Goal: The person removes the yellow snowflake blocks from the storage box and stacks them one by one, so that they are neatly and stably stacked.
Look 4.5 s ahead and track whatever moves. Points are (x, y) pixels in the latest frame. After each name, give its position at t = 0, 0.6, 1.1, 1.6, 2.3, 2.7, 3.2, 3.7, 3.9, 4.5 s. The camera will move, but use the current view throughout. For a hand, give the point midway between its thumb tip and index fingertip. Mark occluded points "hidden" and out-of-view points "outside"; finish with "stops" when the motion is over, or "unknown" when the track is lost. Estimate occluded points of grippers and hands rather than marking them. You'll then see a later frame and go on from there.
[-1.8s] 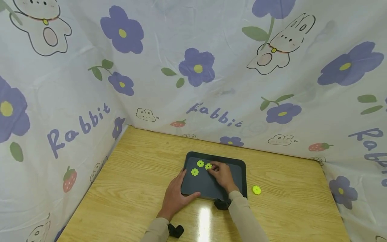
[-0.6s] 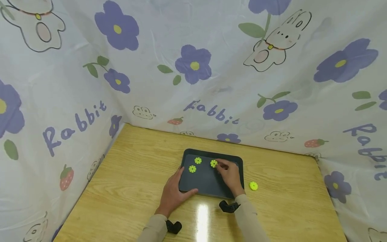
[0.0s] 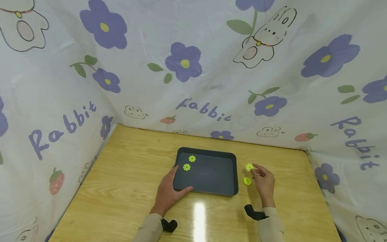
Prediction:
yellow snowflake block: (249, 167) (250, 178) (248, 179) stops
right hand: (246, 166) (246, 177) (242, 178) (239, 178) (239, 176) (239, 177) (239, 175) (228, 156) (212, 154) (182, 165)

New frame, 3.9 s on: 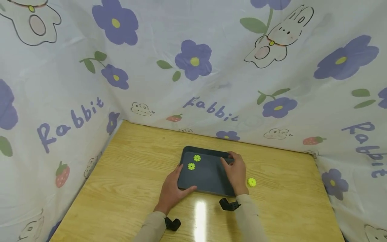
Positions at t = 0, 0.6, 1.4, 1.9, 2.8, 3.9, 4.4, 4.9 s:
yellow snowflake block: (191, 166) (191, 166) (191, 167) (191, 168) (223, 167) (256, 181) stops
right hand: (217, 155) (186, 164) (184, 166) (184, 167) (216, 166) (249, 179) stops

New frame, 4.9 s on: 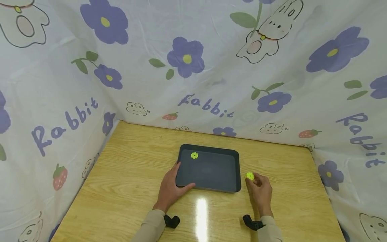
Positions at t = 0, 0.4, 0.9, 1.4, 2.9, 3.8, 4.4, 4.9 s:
yellow snowflake block: (195, 155) (195, 155) (195, 155) (195, 155) (195, 156) (194, 157) (195, 156) (216, 154)
right hand: (243, 175) (243, 174) (241, 174) (241, 174) (189, 155) (188, 156) (188, 156) (209, 154)

